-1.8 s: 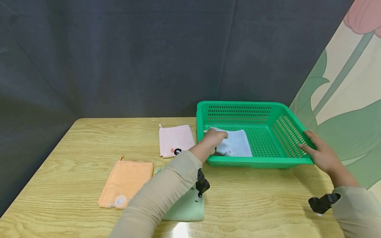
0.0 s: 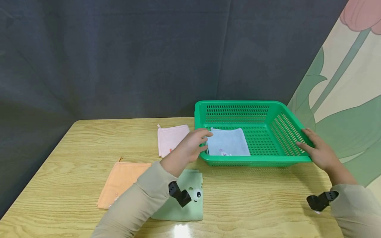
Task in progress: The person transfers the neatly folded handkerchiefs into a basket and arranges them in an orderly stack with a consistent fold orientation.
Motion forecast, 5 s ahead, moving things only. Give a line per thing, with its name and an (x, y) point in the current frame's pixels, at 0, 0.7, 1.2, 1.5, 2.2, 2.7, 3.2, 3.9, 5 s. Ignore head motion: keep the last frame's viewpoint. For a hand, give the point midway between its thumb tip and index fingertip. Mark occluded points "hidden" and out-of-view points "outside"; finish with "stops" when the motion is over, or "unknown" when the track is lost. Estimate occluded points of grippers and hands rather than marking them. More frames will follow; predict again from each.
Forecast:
left hand: (215, 132) (189, 137) (165, 146) (148, 151) (121, 164) (116, 169) (117, 174) (119, 176) (121, 169)

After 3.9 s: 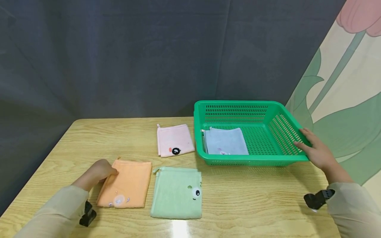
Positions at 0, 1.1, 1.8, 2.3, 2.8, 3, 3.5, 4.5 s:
orange folded handkerchief: (126, 184) (127, 183) (128, 179) (128, 171) (129, 163) (131, 160) (136, 153) (147, 142)
left hand: (119, 175) (122, 168) (124, 159) (121, 154) (121, 148) (120, 146) (123, 140) (132, 129)

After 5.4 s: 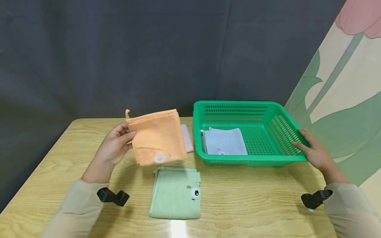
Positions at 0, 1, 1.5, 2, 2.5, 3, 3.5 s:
orange folded handkerchief: (157, 138) (170, 133) (178, 130) (187, 127) (196, 124) (204, 121) (213, 122)
left hand: (140, 127) (152, 123) (161, 121) (170, 119) (178, 116) (186, 113) (195, 113)

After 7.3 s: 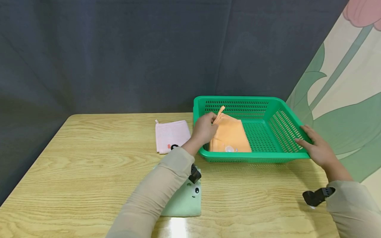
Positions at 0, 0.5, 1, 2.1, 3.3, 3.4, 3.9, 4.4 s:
left hand: (222, 121) (220, 120) (215, 117) (213, 118) (182, 125) (181, 127) (172, 134) (164, 136)

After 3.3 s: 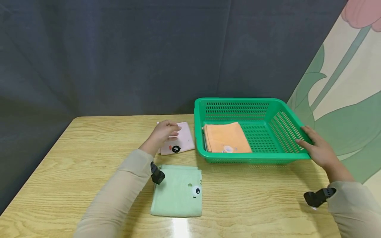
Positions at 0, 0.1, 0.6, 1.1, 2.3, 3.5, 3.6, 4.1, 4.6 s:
pink folded handkerchief: (179, 139) (179, 139) (179, 139) (179, 139) (175, 139) (173, 139) (173, 138) (172, 136) (170, 133)
left hand: (184, 127) (182, 129) (173, 136) (165, 138) (166, 143) (166, 138) (165, 137) (165, 135) (165, 130)

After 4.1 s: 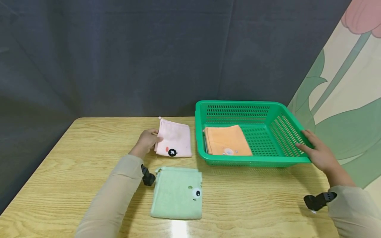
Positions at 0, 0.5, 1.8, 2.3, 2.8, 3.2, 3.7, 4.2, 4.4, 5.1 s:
pink folded handkerchief: (174, 138) (173, 135) (168, 117) (170, 114) (173, 111) (177, 110) (183, 113) (192, 114) (196, 115) (207, 117)
left hand: (166, 136) (165, 132) (158, 118) (159, 114) (162, 112) (166, 112) (173, 114) (181, 115) (185, 116) (195, 118)

